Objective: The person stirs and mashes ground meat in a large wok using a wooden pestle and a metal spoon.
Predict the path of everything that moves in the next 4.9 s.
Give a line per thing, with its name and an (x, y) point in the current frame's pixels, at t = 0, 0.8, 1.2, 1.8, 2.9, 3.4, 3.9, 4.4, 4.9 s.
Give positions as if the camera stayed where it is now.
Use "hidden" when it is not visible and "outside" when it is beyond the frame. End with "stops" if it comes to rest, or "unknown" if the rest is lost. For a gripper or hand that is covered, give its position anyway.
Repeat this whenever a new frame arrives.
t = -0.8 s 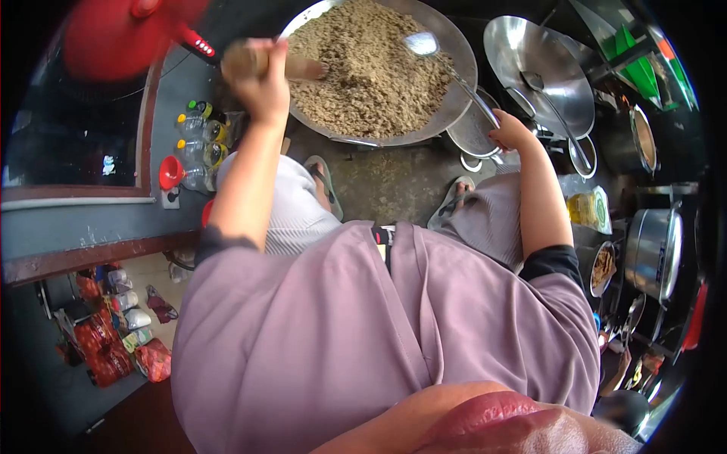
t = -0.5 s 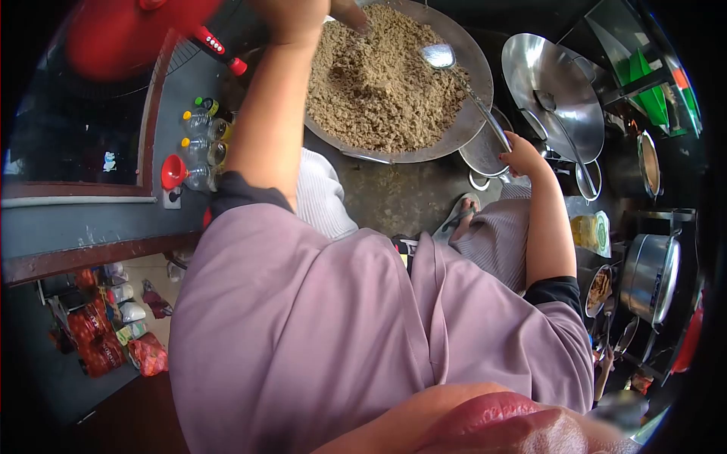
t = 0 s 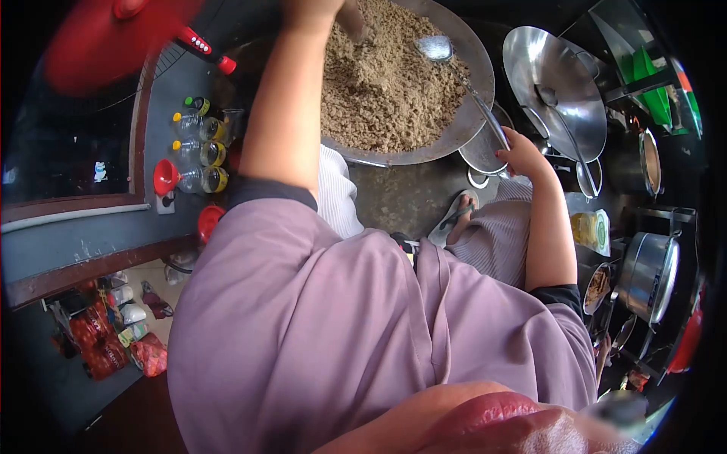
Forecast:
wooden pestle: (349, 17) (345, 16) (336, 17) (351, 28) (370, 17) (369, 13) (384, 18) (407, 26) (390, 50)

